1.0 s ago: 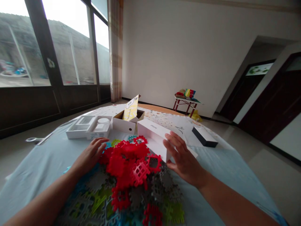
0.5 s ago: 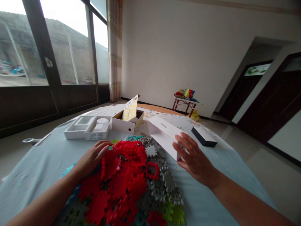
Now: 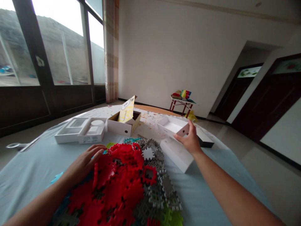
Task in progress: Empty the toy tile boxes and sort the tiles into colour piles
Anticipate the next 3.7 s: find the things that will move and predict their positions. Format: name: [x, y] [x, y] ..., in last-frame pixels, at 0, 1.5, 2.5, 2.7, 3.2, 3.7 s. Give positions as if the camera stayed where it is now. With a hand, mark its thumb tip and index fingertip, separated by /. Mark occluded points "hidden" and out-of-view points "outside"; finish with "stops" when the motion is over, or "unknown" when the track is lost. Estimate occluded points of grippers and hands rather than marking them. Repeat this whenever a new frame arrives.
white phone box base: [173, 127] [93, 124] [90, 128] stops
white phone box lid: [177, 154] [177, 154] [128, 123] [93, 116] [80, 115] [82, 114]
left hand: [102, 152]/[107, 150] [87, 148]/[94, 149] [88, 148]/[95, 149] [83, 147]/[91, 147] [80, 147]/[89, 148] [75, 146]/[78, 141]
right hand: [175, 134]/[189, 119] [89, 130]/[100, 117] [133, 124]/[140, 112] [92, 115]/[108, 109] [67, 118]/[91, 114] [76, 119]/[91, 112]

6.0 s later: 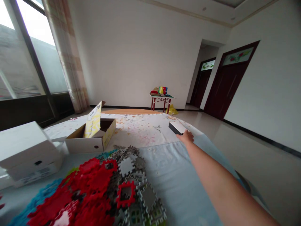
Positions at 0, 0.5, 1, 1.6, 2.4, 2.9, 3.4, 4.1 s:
black box: [177, 129] [176, 131] [152, 145] [115, 196] [101, 203] [102, 203] [107, 201] [98, 176]
flat white cover of black box: [179, 126] [177, 127] [152, 138] [112, 191] [105, 193] [100, 201] [101, 203] [166, 151]
bunch of white window tiles: hidden hidden hidden hidden hidden hidden [124, 178] [110, 161]
right hand: [177, 135]/[184, 130] [177, 136]/[186, 131] [163, 150]/[167, 133] [152, 197]/[145, 154] [105, 198]/[111, 165] [107, 195]/[107, 166] [122, 179]/[108, 167] [174, 154]/[166, 144]

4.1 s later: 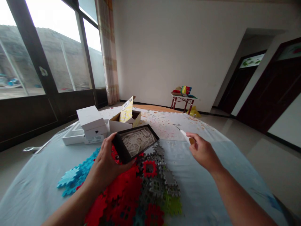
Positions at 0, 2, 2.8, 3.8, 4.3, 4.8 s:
black box: [136, 143] hidden hidden [71, 131] stops
flat white cover of black box: [187, 136] [180, 151] [182, 151] [176, 143] [124, 170] [56, 116]
bunch of white window tiles: [137, 141] [142, 164] stops
right hand: [192, 146]/[186, 137] [174, 161]/[180, 151] [181, 162]/[184, 152] [178, 155]/[178, 142] [142, 187]/[122, 165] [161, 152]/[158, 143]

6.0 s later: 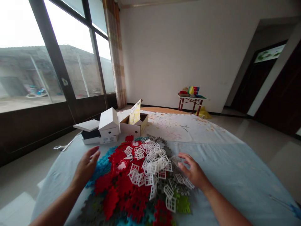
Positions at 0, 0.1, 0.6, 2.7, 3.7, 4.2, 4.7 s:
left hand: [99, 152]/[99, 148] [105, 153]/[105, 149] [124, 139]/[122, 136] [129, 120]/[127, 121] [134, 127]/[133, 117] [133, 125]/[134, 120] [122, 126]/[121, 125]
right hand: [180, 164]/[178, 157] [178, 166]/[176, 158] [175, 169]/[173, 159] stops

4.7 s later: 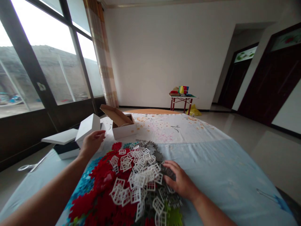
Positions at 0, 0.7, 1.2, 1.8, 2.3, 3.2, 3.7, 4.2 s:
bunch of white window tiles: [140, 171] [138, 175] [141, 168] [149, 169] [136, 168] [140, 173] [139, 171] [134, 171]
pile of coloured toy tiles: [125, 187] [124, 207] [128, 200] [128, 194] [128, 195] [129, 199] [129, 197] [128, 200]
left hand: [105, 135]/[105, 133] [107, 165]/[108, 160] [116, 161]/[118, 157] [93, 157]/[96, 158] [96, 158]/[99, 159] [102, 160]/[105, 157] [123, 178]/[125, 173] [111, 165]/[113, 162]
right hand: [166, 178]/[163, 167] [147, 214]/[146, 176] [143, 205]/[143, 173] [160, 182]/[163, 162] [131, 174]/[136, 151] [160, 187]/[161, 169] [145, 190]/[150, 167] [145, 197]/[145, 166]

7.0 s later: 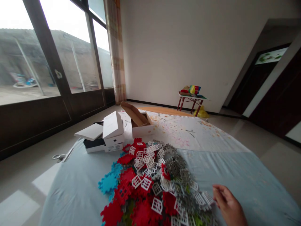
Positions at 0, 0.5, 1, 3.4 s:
pile of coloured toy tiles: [150, 188] [150, 188] [150, 188] [151, 198]

